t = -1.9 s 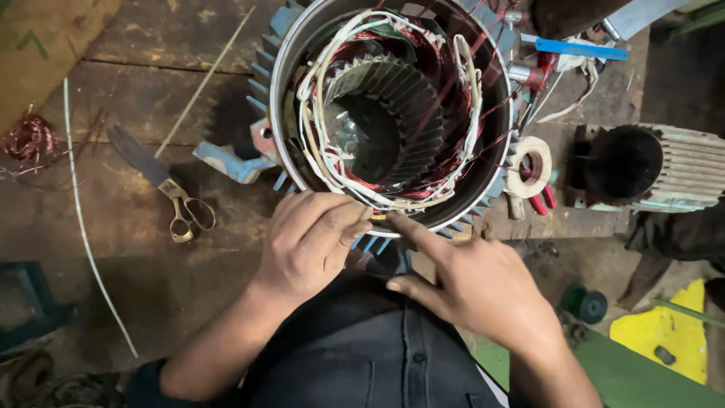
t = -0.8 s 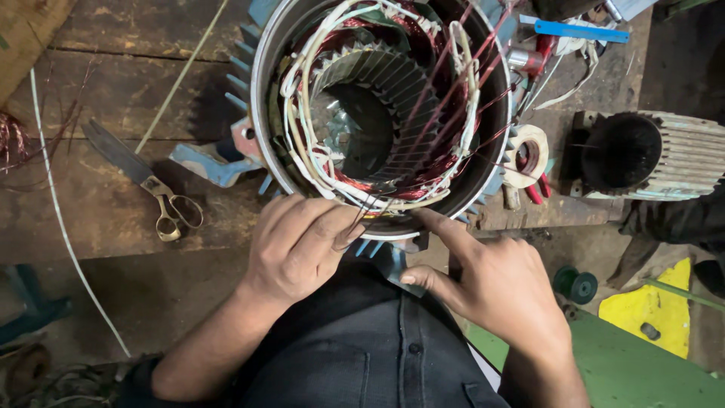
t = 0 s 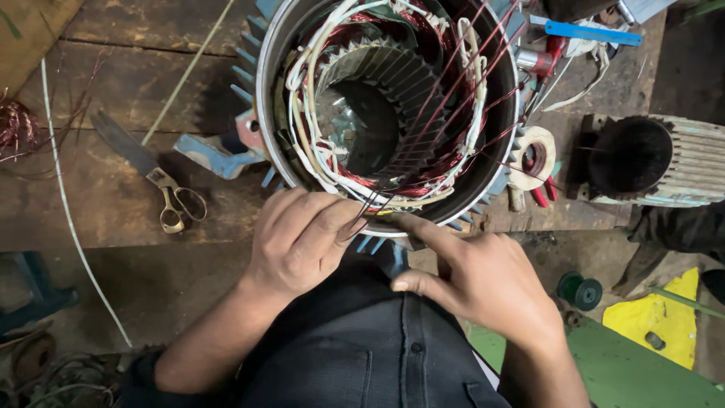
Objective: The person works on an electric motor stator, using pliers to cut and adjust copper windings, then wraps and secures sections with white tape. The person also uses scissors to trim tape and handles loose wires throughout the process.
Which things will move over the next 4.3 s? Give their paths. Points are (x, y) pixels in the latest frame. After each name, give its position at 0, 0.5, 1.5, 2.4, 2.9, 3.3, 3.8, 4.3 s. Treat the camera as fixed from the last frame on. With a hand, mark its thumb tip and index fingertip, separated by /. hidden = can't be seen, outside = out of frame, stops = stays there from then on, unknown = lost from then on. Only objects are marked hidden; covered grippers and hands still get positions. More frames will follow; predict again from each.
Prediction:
copper winding lead wires: (565, 192) (565, 192) (565, 192) (525, 173) (471, 203) (492, 200) (486, 212) (490, 233)
left hand: (363, 218)/(355, 203) (364, 217)/(355, 201) (399, 230)/(400, 196) (430, 208)/(430, 188) (435, 204)/(431, 181) (385, 266)/(409, 247) (464, 225)/(457, 215) (448, 280)/(439, 265)
right hand: (397, 289)/(400, 210) (414, 270)/(423, 203) (423, 246)/(450, 169) (419, 240)/(457, 192) (460, 231)/(474, 190) (501, 224)/(502, 213) (470, 221)/(475, 214) (457, 229)/(467, 224)

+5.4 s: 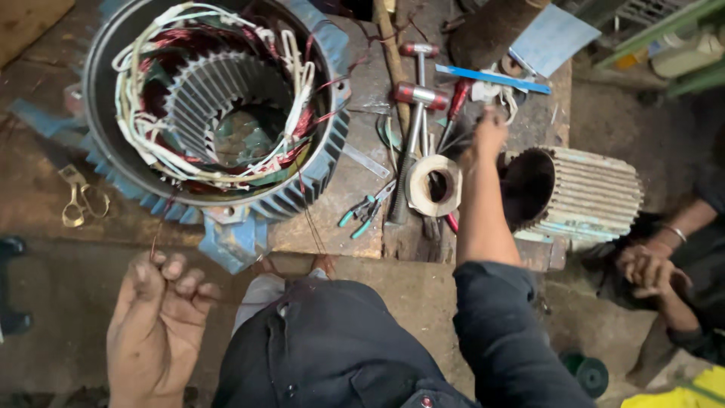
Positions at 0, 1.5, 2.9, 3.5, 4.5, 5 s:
brass-handled scissors: (70, 175) (70, 175) (70, 175) (70, 175) (151, 218) (150, 237)
long white insulation sleeve: (462, 136) (309, 246) (246, 302) (43, 130) (54, 93) (116, 113)
left hand: (145, 272)/(158, 263) (193, 264)/(188, 256) (197, 301)/(187, 283) (6, 211)/(0, 204) outside/(4, 165) (63, 210)/(61, 204)
right hand: (493, 86)/(483, 92) (315, 269)/(317, 252) (244, 304)/(229, 300) (58, 271)/(50, 240) (112, 254)/(131, 242) (89, 273)/(148, 252)

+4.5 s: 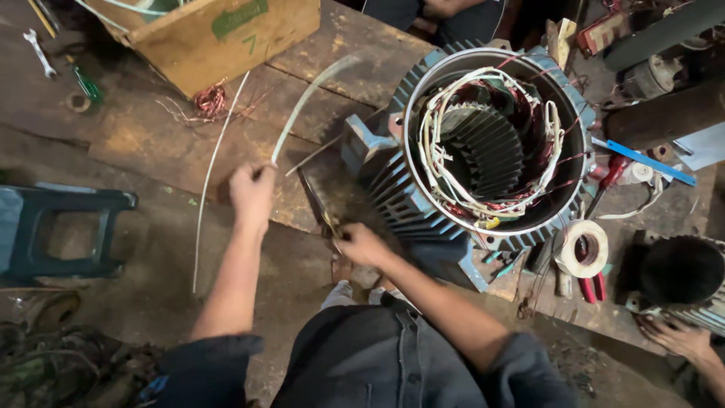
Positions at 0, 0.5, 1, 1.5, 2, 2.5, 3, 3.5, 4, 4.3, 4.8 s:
brass-handled scissors: (325, 215) (323, 231) (322, 207) (321, 185) stops
long white insulation sleeve: (300, 102) (334, 126) (354, 89) stops
short white sleeve piece: hidden hidden hidden (367, 231) (708, 376) outside outside outside outside outside outside
copper winding lead wires: hidden hidden hidden hidden (560, 258) (560, 258) (560, 258) (637, 275) (668, 309) (662, 312) (658, 316)
left hand: (276, 152)/(277, 154) (302, 198)/(298, 192) (289, 197)/(283, 196) (389, 285)/(396, 289) (472, 224)/(497, 208) (515, 298)/(531, 308) (482, 395)/outside (648, 289)/(649, 280) (706, 326)/(712, 316) (706, 333)/(714, 320) (705, 340)/(723, 322)
right hand: (320, 242)/(327, 234) (313, 255)/(333, 246) (310, 232)/(325, 231) (384, 271)/(367, 280) (669, 374)/(629, 357) (722, 327)/(679, 320) (700, 296)/(662, 287) outside outside (723, 329)/outside (715, 326)/(717, 312)

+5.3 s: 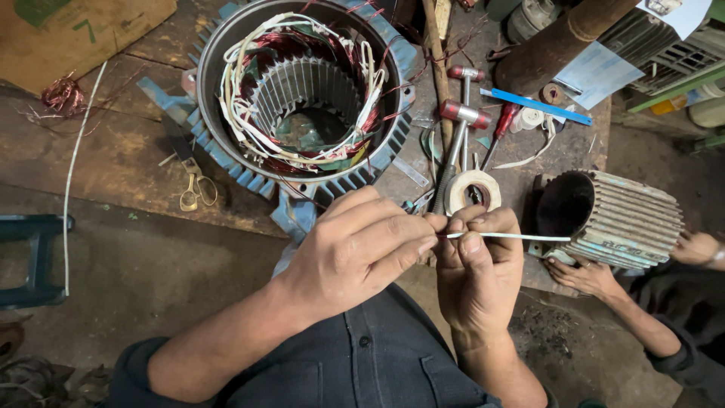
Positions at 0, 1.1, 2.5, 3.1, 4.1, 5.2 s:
short white sleeve piece: (510, 236) (397, 186) (270, 161) hidden (268, 177) (268, 177)
copper winding lead wires: (439, 236) (343, 186) (320, 178) hidden (399, 284) (367, 201)
left hand: (427, 248)/(435, 222) (324, 197)/(335, 181) (232, 157)/(236, 145) outside/(53, 41) (198, 205)/(196, 202) (379, 184)/(366, 164)
right hand: (468, 238)/(479, 229) (361, 192)/(362, 188) (287, 160)/(303, 156) (432, 286)/(424, 258) (472, 233)/(475, 230) (456, 174)/(460, 162)

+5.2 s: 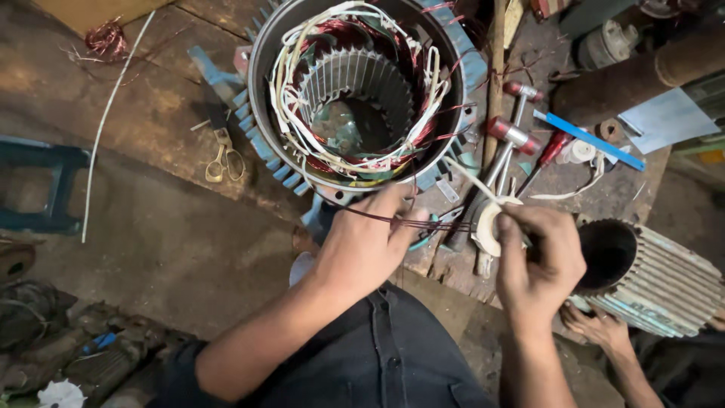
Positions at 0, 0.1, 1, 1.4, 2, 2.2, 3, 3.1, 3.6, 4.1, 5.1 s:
brass-handled scissors: (222, 138) (222, 138) (222, 138) (222, 138) (226, 153) (233, 169) (233, 155) stops
short cream insulation sleeve: (478, 185) (464, 180) (400, 216) (143, 222) (179, 162) (165, 108) (173, 184) (175, 196) (499, 354) outside (643, 355)
copper winding lead wires: (402, 222) (395, 218) (417, 231) (417, 231) (417, 231) (417, 231) (417, 231) (417, 231) (417, 231) (422, 212) (554, 310)
left hand: (422, 210)/(412, 186) (424, 200)/(412, 188) (406, 276)/(422, 249) (125, 202)/(132, 181) (183, 144)/(193, 145) (162, 113)/(162, 111) (162, 182)/(164, 171) (170, 216)/(166, 215) (369, 201)/(404, 168) (496, 274)/(503, 266) (554, 315)/(557, 298)
right hand: (506, 214)/(514, 205) (490, 210)/(499, 203) (434, 263)/(457, 254) (213, 301)/(215, 278) (201, 165)/(218, 158) (189, 190)/(212, 199) (188, 169)/(195, 172) (194, 195)/(184, 207) (503, 373)/(474, 350) (632, 391)/(629, 385) (605, 342)/(618, 340)

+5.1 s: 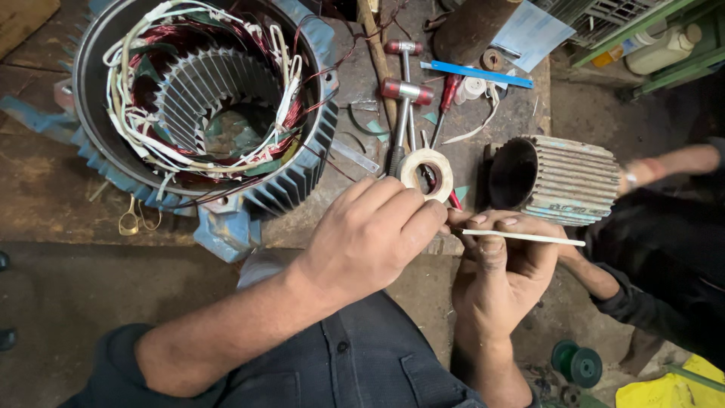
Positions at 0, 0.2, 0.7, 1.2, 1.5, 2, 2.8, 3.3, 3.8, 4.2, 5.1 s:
brass-handled scissors: (134, 207) (134, 207) (134, 207) (134, 207) (134, 207) (134, 207) (134, 207) (134, 207) (134, 207) (134, 207) (117, 201)
short cream insulation sleeve: (523, 236) (523, 233) (515, 249) (504, 249) (516, 238) (493, 223) (317, 159) (300, 132) stops
thin tan sleeve strip: (88, 177) (88, 177) (88, 177) (88, 177) (88, 177) (88, 177) (88, 177) (88, 177) (88, 177) (82, 185) (68, 171)
copper winding lead wires: (444, 227) (447, 227) (448, 220) (442, 214) (447, 218) (393, 192) (301, 150) (329, 151) (329, 151) hidden hidden
left hand: (438, 230)/(435, 213) (439, 232)/(437, 213) (431, 227)/(438, 209) (429, 224)/(435, 206) (428, 223)/(433, 208) (345, 183)/(363, 155) (182, 285)/(173, 265) (140, 264)/(129, 253) (86, 220)/(69, 200) (51, 200)/(35, 178) (10, 170)/(14, 165)
right hand: (490, 237)/(504, 232) (494, 235)/(506, 229) (472, 229)/(494, 232) (465, 222)/(487, 226) (477, 226)/(498, 228) (449, 205)/(464, 208) (310, 162)/(299, 148) (341, 211)/(346, 210) (60, 286)/(47, 251) (79, 246)/(84, 216) (78, 231)/(101, 242)

